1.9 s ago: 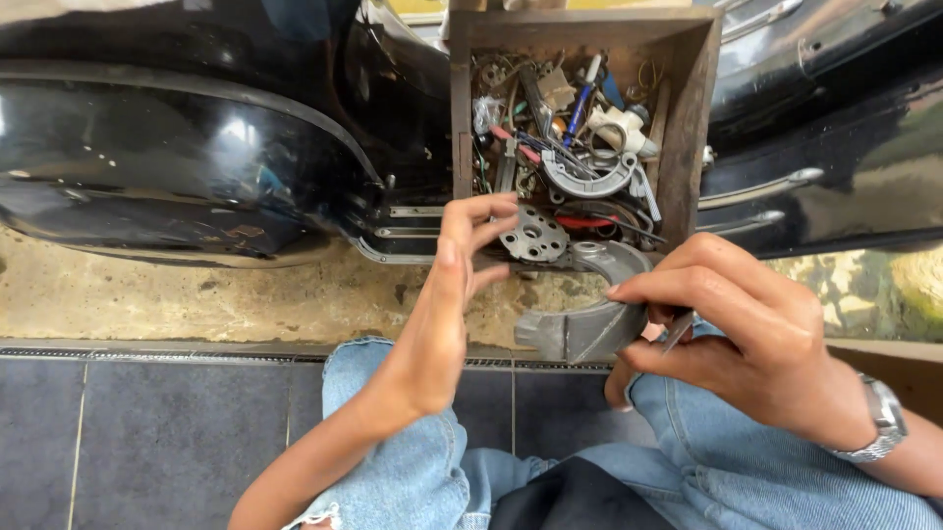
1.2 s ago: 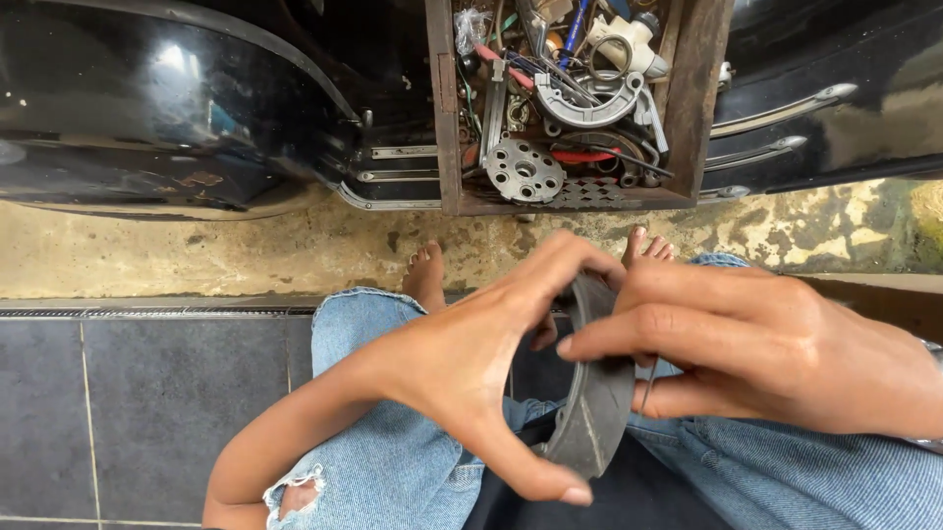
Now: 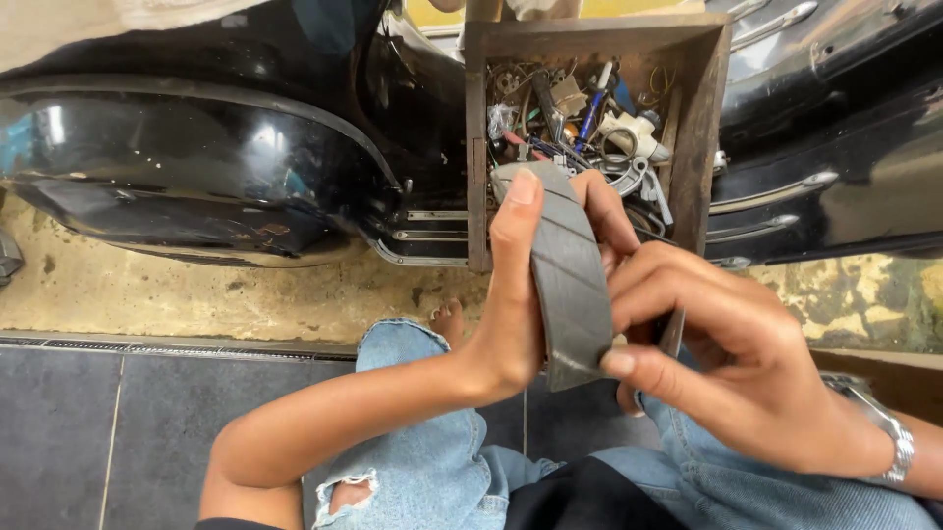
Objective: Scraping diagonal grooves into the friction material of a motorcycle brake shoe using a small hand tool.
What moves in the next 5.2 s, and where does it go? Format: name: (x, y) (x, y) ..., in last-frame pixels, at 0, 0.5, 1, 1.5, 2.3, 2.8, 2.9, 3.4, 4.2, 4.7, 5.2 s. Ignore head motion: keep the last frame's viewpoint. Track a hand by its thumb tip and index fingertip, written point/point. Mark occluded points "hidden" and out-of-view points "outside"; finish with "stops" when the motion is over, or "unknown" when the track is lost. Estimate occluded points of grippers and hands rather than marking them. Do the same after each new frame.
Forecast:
grooved dark grey brake shoe: (567, 277) (448, 283) (453, 279) (415, 291) (357, 322) (382, 305) (384, 303) (382, 288) (372, 286) (376, 287) (354, 300)
thin metal scraper blade: (673, 333) (598, 356) (581, 360) (564, 363) (611, 370) (611, 337) (607, 340) (597, 321) (598, 313) (598, 325) (603, 324)
left hand: (513, 185)/(614, 252) (353, 219)/(478, 259) (358, 210)/(478, 231) (347, 238)/(435, 223) (259, 312)/(421, 331) (258, 270)/(384, 208) (260, 264)/(377, 208) (259, 244)/(385, 184) (253, 252)/(381, 182) (248, 240)/(381, 189) (232, 264)/(369, 223)
right hand: (612, 365)/(604, 339) (595, 362)/(558, 306) (629, 356)/(538, 310) (579, 385)/(541, 326) (607, 388)/(612, 333) (598, 363)/(628, 298) (591, 362)/(611, 315) (578, 347)/(605, 306) (580, 329)/(596, 294) (592, 338)/(606, 300) (598, 336)/(615, 300)

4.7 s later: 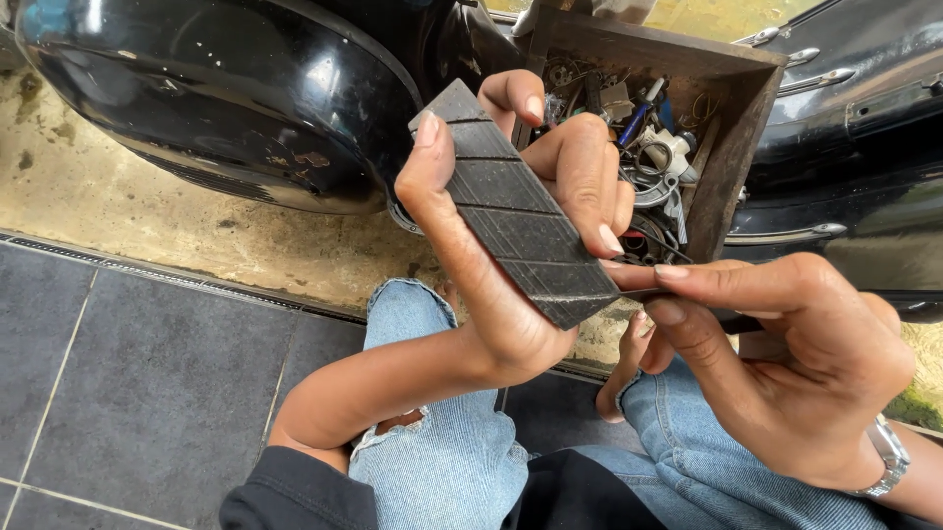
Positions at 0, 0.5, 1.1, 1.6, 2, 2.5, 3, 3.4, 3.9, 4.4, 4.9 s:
thin metal scraper blade: (681, 299) (680, 301) (667, 298) (649, 334) (647, 354) (629, 351) (630, 364) (624, 363) (624, 350) (617, 342) (622, 359)
left hand: (409, 132)/(542, 114) (411, 145)/(546, 136) (512, 243)/(580, 245) (427, 168)/(524, 211) (447, 154)/(540, 206) (461, 155)/(530, 214) (427, 137)/(485, 151) (425, 127)/(506, 170) (449, 156)/(539, 223) (449, 162)/(542, 227) (446, 165)/(521, 226)
right hand: (670, 311)/(697, 275) (671, 312)/(699, 278) (667, 314)/(673, 277) (655, 331)/(655, 303) (649, 384)/(667, 349) (635, 393)/(642, 361) (638, 397)/(640, 379) (637, 389)/(634, 375) (640, 373)/(629, 352) (637, 346)/(633, 340) (640, 367)/(634, 361)

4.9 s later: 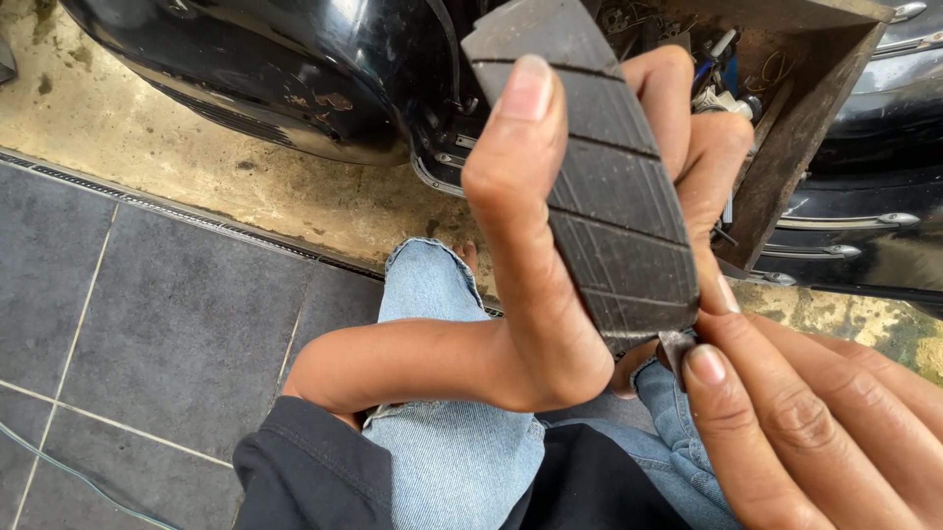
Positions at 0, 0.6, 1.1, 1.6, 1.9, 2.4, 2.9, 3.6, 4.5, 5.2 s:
grooved dark grey brake shoe: (607, 174) (607, 174) (598, 181) (573, 182) (601, 179) (593, 169) (584, 169) (601, 166) (601, 161) (595, 176)
thin metal scraper blade: (675, 350) (662, 329) (657, 327) (689, 340) (690, 335) (731, 329) (724, 322) (722, 333) (695, 312) (708, 328)
left hand: (536, 88)/(609, 189) (538, 81)/(633, 200) (501, 91)/(615, 190) (482, 95)/(602, 194) (504, 97)/(627, 204) (485, 34)/(602, 176) (487, 61)/(575, 155) (501, 42)/(626, 203) (489, 51)/(615, 167) (487, 65)/(611, 199)
right hand: (693, 360)/(691, 355) (689, 341)/(685, 329) (676, 320)/(687, 330) (686, 317)/(730, 320) (686, 305)/(733, 311) (746, 331)/(764, 282) (735, 328)/(738, 293) (737, 331)/(741, 311) (734, 302)/(719, 294) (731, 326)/(755, 329)

